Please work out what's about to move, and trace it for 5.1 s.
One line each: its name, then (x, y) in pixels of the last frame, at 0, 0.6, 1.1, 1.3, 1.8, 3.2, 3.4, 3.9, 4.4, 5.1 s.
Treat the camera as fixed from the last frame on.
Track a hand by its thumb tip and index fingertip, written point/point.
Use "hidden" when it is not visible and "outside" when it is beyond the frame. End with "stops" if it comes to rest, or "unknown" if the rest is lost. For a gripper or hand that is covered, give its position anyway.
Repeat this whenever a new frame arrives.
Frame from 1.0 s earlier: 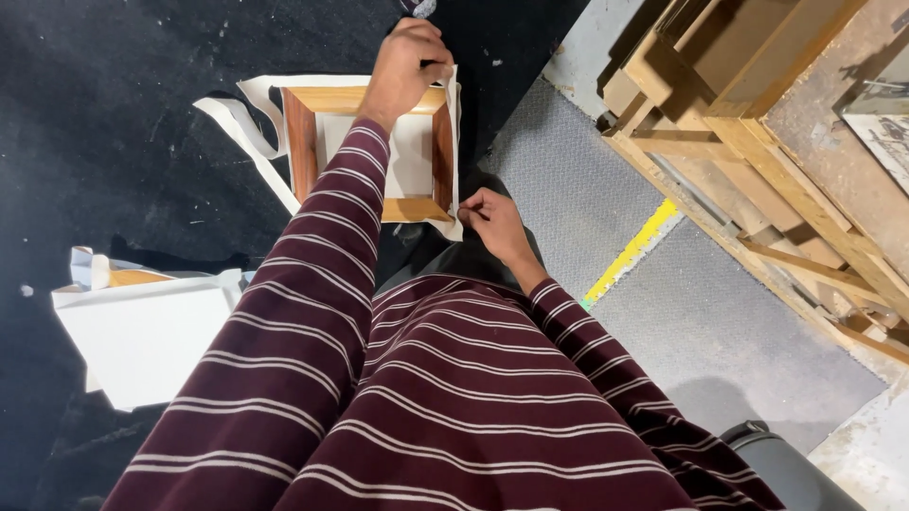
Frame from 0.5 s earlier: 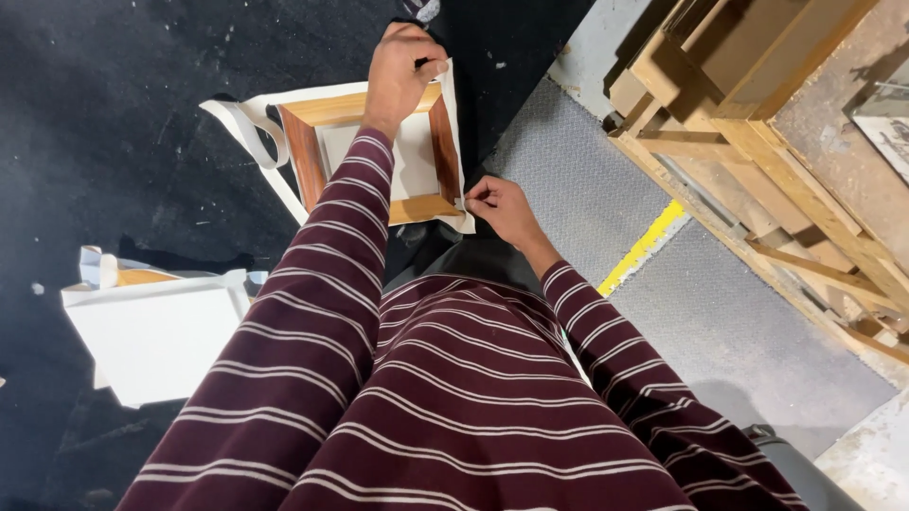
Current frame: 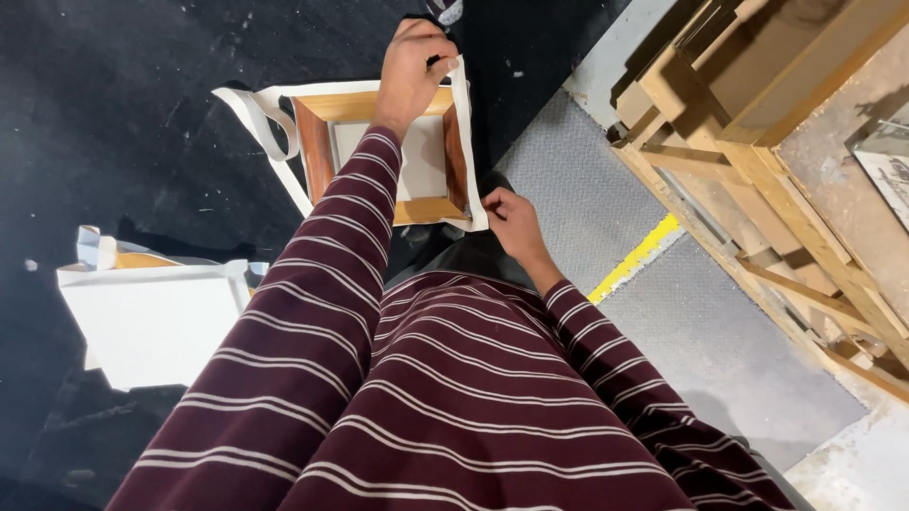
left hand: (454, 56)/(457, 58) (359, 36)/(367, 42) (487, 173)/(493, 168) (485, 166)/(485, 157) (485, 142)/(480, 155) (494, 148)/(484, 156) (495, 149)/(485, 156) (496, 152)/(491, 157) (495, 144)/(488, 155) (492, 145)/(488, 153)
right hand: (482, 212)/(478, 212) (494, 163)/(486, 156) (493, 166)/(492, 162) (493, 166)/(493, 161) (492, 169)/(492, 167) (492, 173)/(492, 174) (491, 174)/(491, 172) (491, 178)/(496, 176) (483, 180)/(486, 184) (458, 189)/(460, 196)

